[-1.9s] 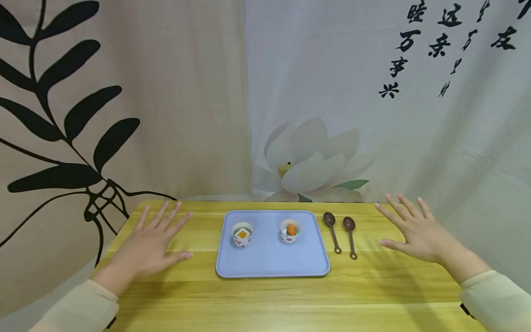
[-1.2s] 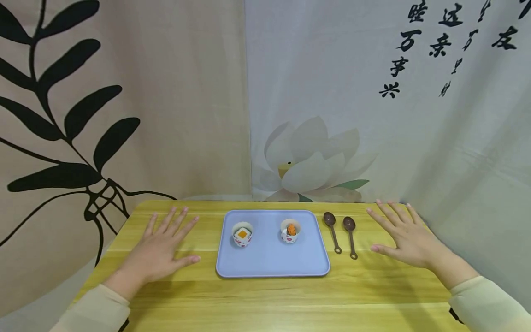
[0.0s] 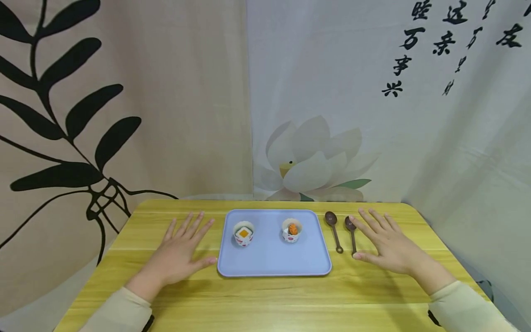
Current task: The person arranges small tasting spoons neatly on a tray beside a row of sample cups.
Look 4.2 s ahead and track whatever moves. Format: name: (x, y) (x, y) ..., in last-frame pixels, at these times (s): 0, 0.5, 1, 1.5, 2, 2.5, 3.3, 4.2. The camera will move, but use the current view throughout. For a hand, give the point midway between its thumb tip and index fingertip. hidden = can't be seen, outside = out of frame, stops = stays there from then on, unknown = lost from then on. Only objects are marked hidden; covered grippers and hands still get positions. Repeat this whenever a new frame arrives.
right hand: (348, 235) (340, 236) (332, 240) (325, 244) (317, 246) (313, 248) unknown

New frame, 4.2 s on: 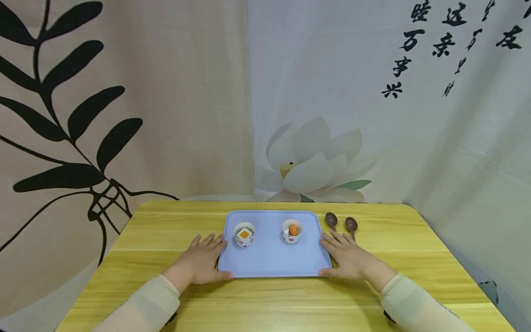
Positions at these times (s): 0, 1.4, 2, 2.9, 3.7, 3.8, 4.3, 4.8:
right hand: (315, 254) (316, 252) (325, 242) (339, 232) (348, 236) stops

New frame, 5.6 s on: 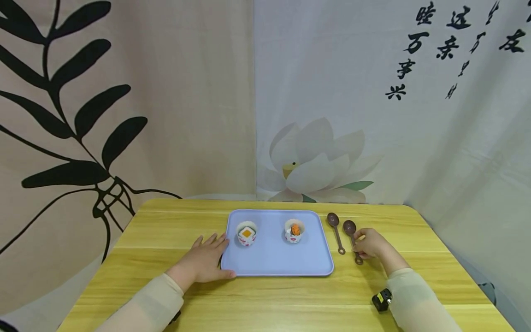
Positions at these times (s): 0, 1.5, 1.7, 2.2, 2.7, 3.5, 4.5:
brown tasting spoon: (353, 240) (360, 235) (359, 233) (356, 230) (352, 228) (337, 224) (311, 221)
right hand: (349, 244) (355, 238) (355, 238) (352, 235) (348, 232) (333, 230) (308, 228)

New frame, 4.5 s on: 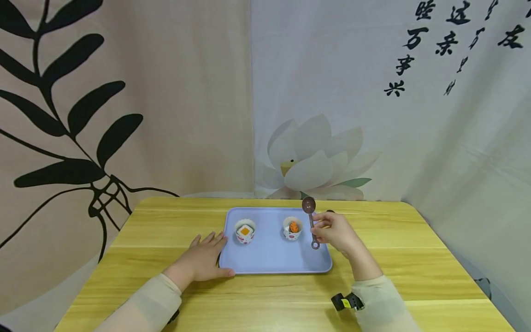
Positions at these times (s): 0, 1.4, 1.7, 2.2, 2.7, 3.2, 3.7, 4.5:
brown tasting spoon: (311, 220) (285, 225) (280, 227) (274, 231) (271, 234) (268, 235) (266, 240) (267, 241)
right hand: (307, 225) (279, 229) (275, 231) (269, 235) (266, 238) (264, 240) (263, 245) (263, 247)

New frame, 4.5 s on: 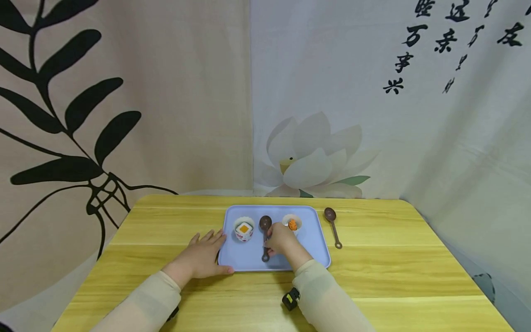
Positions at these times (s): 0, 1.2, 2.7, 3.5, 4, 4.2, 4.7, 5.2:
right hand: (261, 242) (261, 241) (274, 231) (292, 224) (307, 221) (312, 221) (323, 219) (328, 220)

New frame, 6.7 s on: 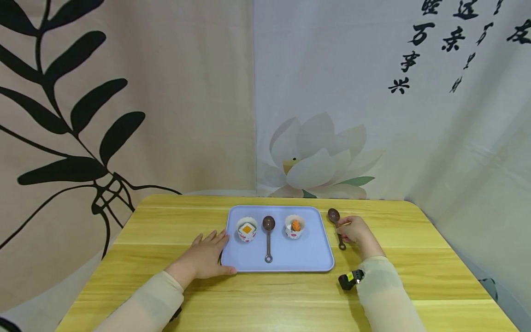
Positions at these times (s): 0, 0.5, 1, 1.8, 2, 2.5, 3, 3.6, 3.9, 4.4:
brown tasting spoon: (337, 228) (335, 227) (335, 229) (339, 231) (340, 230) (342, 230) (339, 227) (333, 228) (328, 228) (324, 230)
right hand: (332, 228) (330, 230) (330, 231) (334, 232) (335, 231) (336, 230) (333, 230) (326, 230) (321, 230) (316, 232)

